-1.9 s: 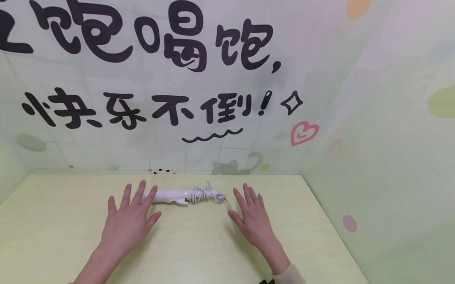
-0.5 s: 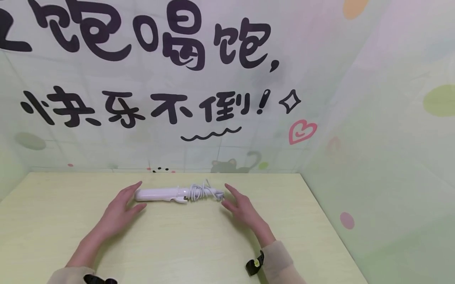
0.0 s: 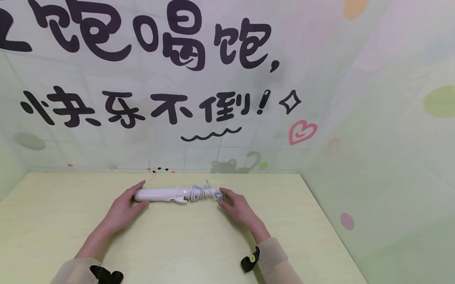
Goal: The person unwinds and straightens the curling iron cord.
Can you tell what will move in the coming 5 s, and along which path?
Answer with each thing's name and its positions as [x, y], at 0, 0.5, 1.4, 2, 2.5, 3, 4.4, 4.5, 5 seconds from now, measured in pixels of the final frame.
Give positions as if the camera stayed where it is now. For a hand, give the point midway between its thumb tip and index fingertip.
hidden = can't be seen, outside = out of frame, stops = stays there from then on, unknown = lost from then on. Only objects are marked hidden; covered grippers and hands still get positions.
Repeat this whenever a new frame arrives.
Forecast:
left hand: [141, 190] [143, 192] [143, 200] [142, 202] [140, 199] [142, 196] [144, 194] unknown
right hand: [213, 195] [212, 195] [213, 204] [218, 204] [219, 201] [221, 196] [222, 194] stops

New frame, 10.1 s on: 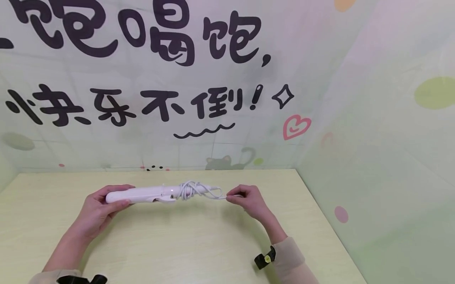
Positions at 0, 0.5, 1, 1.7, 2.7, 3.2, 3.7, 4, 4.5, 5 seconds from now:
white curling iron with cord: [163, 192] [158, 195] [156, 193] [157, 194] [159, 194] [158, 193] [155, 196] [152, 197] [155, 199] [156, 201]
left hand: [124, 194] [120, 196] [118, 194] [118, 195] [119, 195] [119, 194] [115, 196] [112, 198] [115, 199] [116, 202]
right hand: [221, 197] [234, 190] [242, 188] [242, 191] [221, 187] [213, 199] [216, 207] [222, 201] [233, 195] [239, 193]

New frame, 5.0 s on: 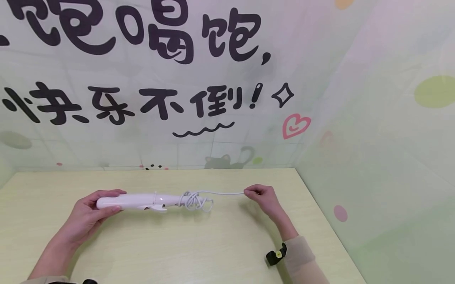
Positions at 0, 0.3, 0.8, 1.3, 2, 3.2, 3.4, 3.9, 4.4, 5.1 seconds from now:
white curling iron with cord: [155, 200] [152, 199] [152, 196] [153, 196] [153, 197] [151, 197] [149, 197] [145, 196] stops
left hand: [114, 201] [112, 200] [112, 198] [112, 198] [113, 198] [111, 198] [109, 198] [103, 198] stops
right hand: [239, 192] [243, 190] [249, 188] [250, 188] [237, 186] [222, 202] [224, 204] [240, 196] [244, 195] [232, 184]

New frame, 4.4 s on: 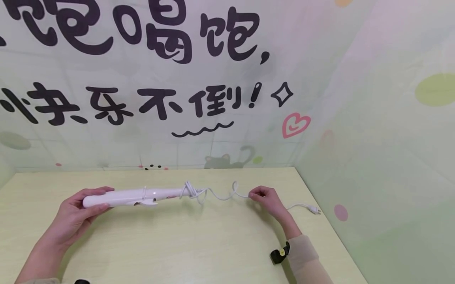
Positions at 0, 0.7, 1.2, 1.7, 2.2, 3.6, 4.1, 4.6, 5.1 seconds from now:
white curling iron with cord: [144, 196] [142, 196] [144, 195] [144, 195] [142, 197] [132, 197] [132, 197] [130, 196] [129, 194]
left hand: [101, 198] [99, 199] [101, 199] [100, 198] [99, 199] [87, 201] stops
right hand: [244, 194] [231, 183] [213, 188] [203, 198] [203, 208] [232, 191] [244, 189] stops

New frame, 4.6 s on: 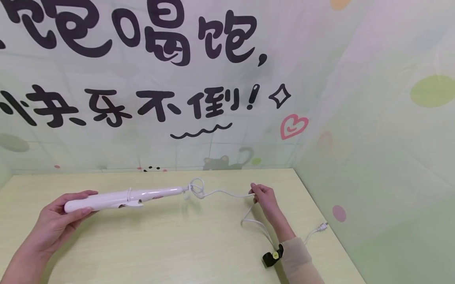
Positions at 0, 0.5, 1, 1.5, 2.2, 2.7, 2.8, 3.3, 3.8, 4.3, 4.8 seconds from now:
white curling iron with cord: [129, 197] [128, 196] [129, 197] [130, 197] [127, 199] [119, 198] [115, 197] [116, 198] [118, 198] [121, 198] [126, 197]
left hand: [83, 202] [82, 201] [83, 201] [84, 202] [80, 203] [71, 202] [68, 203] [67, 203] [70, 202] [75, 201] [79, 200]
right hand: [244, 189] [242, 188] [223, 192] [198, 201] [210, 198] [224, 186] [228, 183] [232, 184] [233, 186] [231, 189] [220, 184]

